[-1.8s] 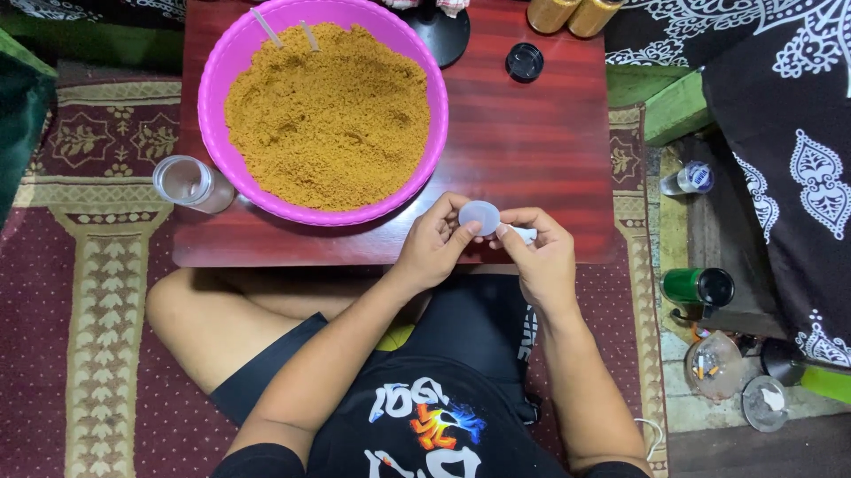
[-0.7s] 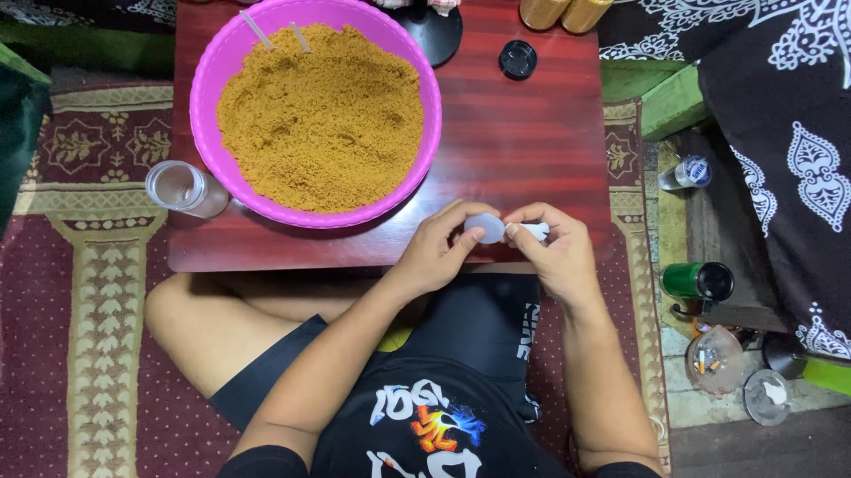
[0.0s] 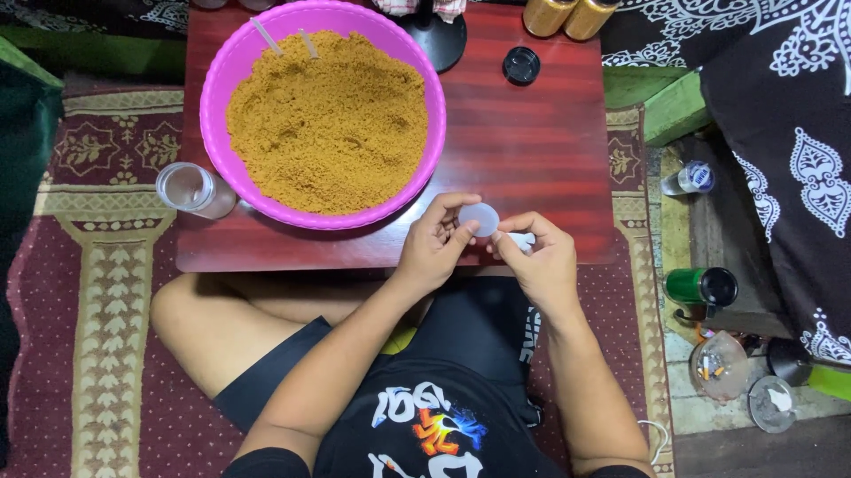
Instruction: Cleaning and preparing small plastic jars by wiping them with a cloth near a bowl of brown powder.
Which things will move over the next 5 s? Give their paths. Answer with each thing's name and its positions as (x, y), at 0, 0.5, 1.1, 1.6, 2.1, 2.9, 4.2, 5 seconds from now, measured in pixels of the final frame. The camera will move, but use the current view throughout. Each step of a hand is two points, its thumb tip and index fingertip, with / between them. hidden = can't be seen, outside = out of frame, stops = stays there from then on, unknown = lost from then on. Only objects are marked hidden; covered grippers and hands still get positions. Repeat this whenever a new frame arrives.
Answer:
translucent round inner lid: (479, 219) (484, 231) (490, 240) (484, 224) (485, 231) (522, 96) (527, 64) (532, 72)
small white wiping cloth: (523, 242) (530, 240) (531, 243) (522, 243) (531, 240) (579, 99) (556, 71) (547, 88)
left hand: (476, 222)/(479, 199) (483, 229)/(493, 213) (485, 231)/(507, 214) (482, 226)/(484, 204) (484, 227)/(493, 209) (511, 108)/(520, 59) (535, 81)/(526, 34) (545, 87)/(541, 41)
right hand: (495, 236)/(497, 228) (504, 242)/(503, 232) (511, 247)/(509, 241) (497, 241)/(497, 235) (504, 240)/(504, 234) (578, 100)/(571, 79) (537, 64)/(539, 56) (534, 77)/(531, 72)

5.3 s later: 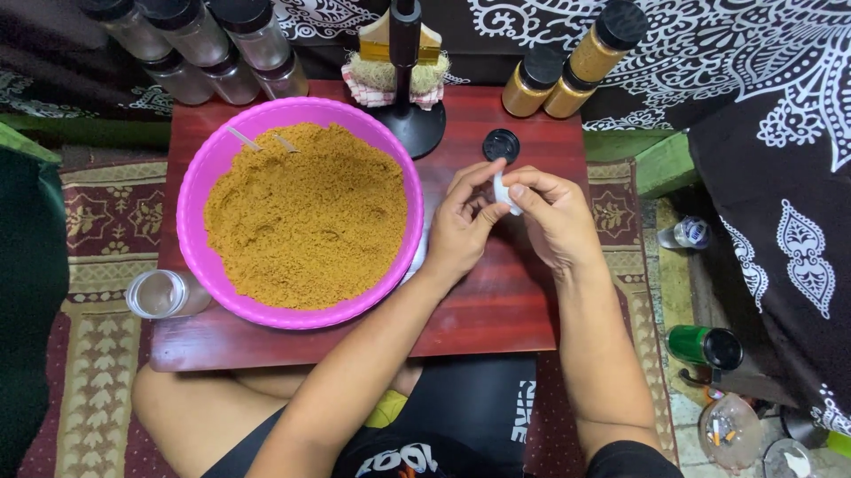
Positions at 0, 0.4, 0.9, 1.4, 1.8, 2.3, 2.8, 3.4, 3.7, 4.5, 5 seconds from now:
translucent round inner lid: (500, 186) (495, 185) (497, 190) (513, 211) (518, 224) (521, 223) (518, 220) (517, 221) (519, 222) (521, 216) (527, 212)
small white wiping cloth: (511, 200) (512, 198) (508, 220) (532, 221) (540, 218) (560, 208) (547, 205) (543, 211) (531, 218) (539, 232) (529, 246)
left hand: (515, 203)/(504, 160) (503, 202)/(498, 160) (483, 188)/(504, 172) (505, 191)/(525, 212) (517, 197)/(530, 225) (515, 202)/(532, 216) (514, 201)/(528, 217) (515, 201)/(524, 221) (515, 201)/(526, 223) (515, 208)/(527, 209) (532, 223)/(534, 197)
right hand: (509, 186)/(502, 180) (499, 208)/(491, 195) (496, 219)/(491, 211) (534, 230)/(521, 227) (547, 227)/(529, 220) (557, 214)/(542, 212) (554, 213)/(541, 207) (540, 212)/(528, 213) (535, 218)/(528, 211) (529, 225)/(524, 222) (528, 239)/(524, 235)

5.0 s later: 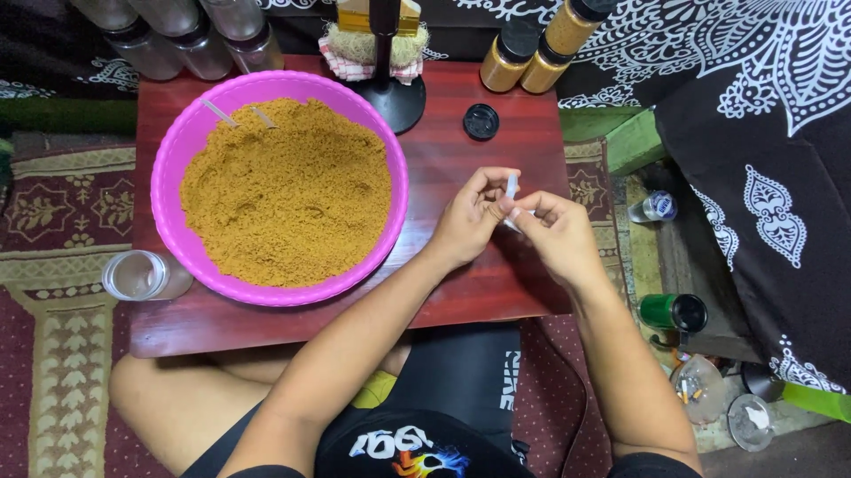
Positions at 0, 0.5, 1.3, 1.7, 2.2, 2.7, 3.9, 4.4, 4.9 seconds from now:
translucent round inner lid: (512, 187) (527, 198) (512, 195) (515, 200) (511, 199) (515, 203) (519, 212) (520, 203) (520, 196)
small white wiping cloth: (515, 222) (548, 203) (522, 196) (523, 204) (523, 202) hidden (544, 214) (556, 220) (519, 230)
left hand: (517, 198)/(518, 173) (529, 210)/(540, 178) (500, 185)/(523, 174) (508, 189)/(528, 187) (501, 186)/(523, 184) (508, 195)/(530, 191) (510, 196)/(533, 203) (513, 202)/(532, 183) (519, 209)/(528, 178)
right hand: (514, 215)/(509, 211) (558, 194)/(545, 187) (530, 192)/(516, 191) (531, 188)/(519, 189) (532, 189)/(517, 191) (517, 212)/(510, 209) (543, 211)/(522, 215) (561, 222)/(554, 212) (528, 230)/(520, 223)

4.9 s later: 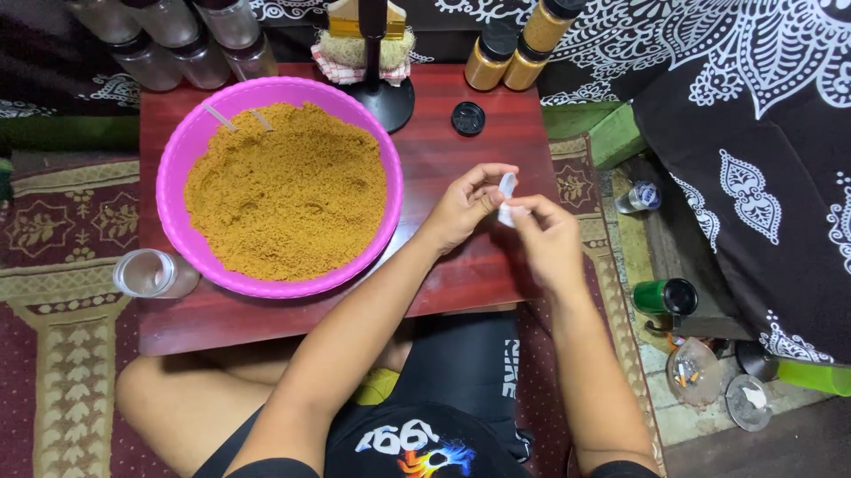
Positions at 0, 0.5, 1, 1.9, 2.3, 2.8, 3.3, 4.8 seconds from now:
translucent round inner lid: (507, 186) (500, 184) (499, 173) (488, 124) stops
small white wiping cloth: (507, 215) (539, 204) (532, 214) (540, 227) (525, 220) (433, 237) (326, 295) (347, 356)
open clear plastic jar: (156, 275) (156, 275) (156, 275) (156, 275) (156, 275) (127, 281) (305, 323) (316, 343)
left hand: (506, 193)/(513, 165) (481, 170)/(509, 158) (502, 184)/(499, 157) (509, 252)/(514, 247) (212, 349)/(258, 344) (169, 289)/(108, 268) (338, 343)/(301, 286) (318, 346)/(309, 316)
right hand: (516, 215)/(507, 208) (552, 199)/(546, 192) (530, 216)/(524, 208) (539, 229)/(534, 221) (527, 221)/(519, 211) (442, 239)/(435, 230) (329, 298)/(320, 292) (338, 359)/(335, 360)

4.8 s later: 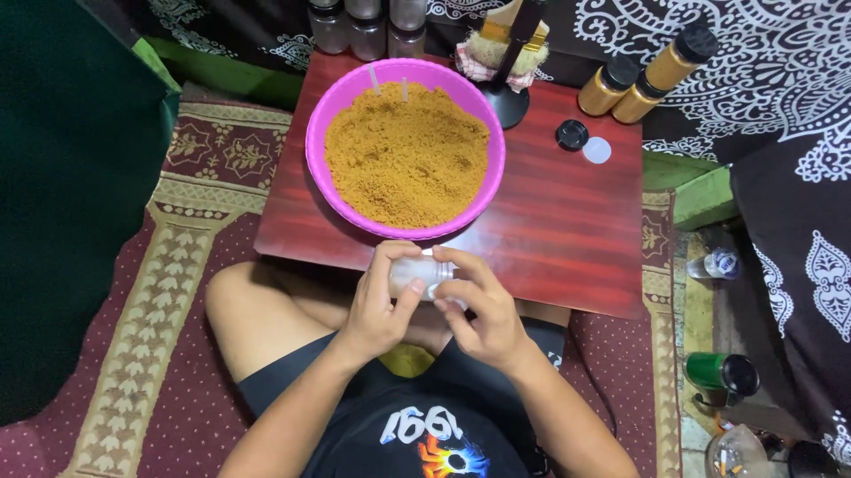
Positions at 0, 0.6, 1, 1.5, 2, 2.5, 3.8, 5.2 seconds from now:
small white wiping cloth: (445, 296) (455, 297) (470, 281) (472, 280) (469, 284) (469, 298) (486, 283) (460, 267)
open clear plastic jar: (420, 278) (421, 281) (431, 286) (431, 284) (429, 286) (436, 283) (443, 283) (434, 261)
left hand: (420, 281)/(419, 255) (422, 294)/(423, 261) (437, 309)/(436, 275) (444, 303)/(434, 261) (436, 308)/(434, 272) (428, 314)/(437, 244) (457, 315)/(447, 262) (445, 287)/(433, 233)
right hand: (436, 296)/(435, 296) (442, 297)/(440, 297) (459, 278)/(454, 278) (457, 275)/(455, 276) (455, 285)/(450, 282) (452, 296)/(453, 291) (475, 277)/(470, 276) (470, 262)/(462, 252)

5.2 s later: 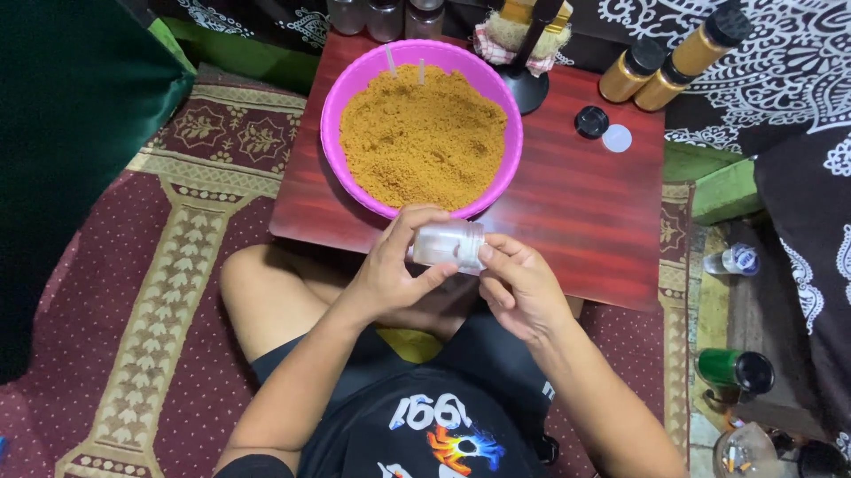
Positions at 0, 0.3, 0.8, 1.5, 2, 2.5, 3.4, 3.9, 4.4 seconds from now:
small white wiping cloth: (475, 252) (468, 245) (473, 261) (474, 269) (474, 274) (476, 258) (482, 87) (469, 100) (479, 100)
open clear plastic jar: (448, 246) (444, 238) (448, 239) (447, 243) (446, 251) (451, 230) (448, 53) (439, 60) (449, 57)
left hand: (459, 271)/(448, 216) (454, 256)/(448, 204) (459, 260)/(450, 209) (458, 265)/(450, 213) (461, 276)/(458, 224) (458, 223)/(447, 207) (459, 73)/(436, 24) (445, 74)/(433, 40) (450, 82)/(438, 30)
right hand: (485, 248)/(477, 238) (491, 250)/(472, 233) (469, 275)/(463, 248) (472, 276)/(457, 257) (484, 278)/(469, 265) (461, 271)/(456, 252) (463, 85)/(459, 90) (441, 108)/(445, 100) (455, 108)/(456, 102)

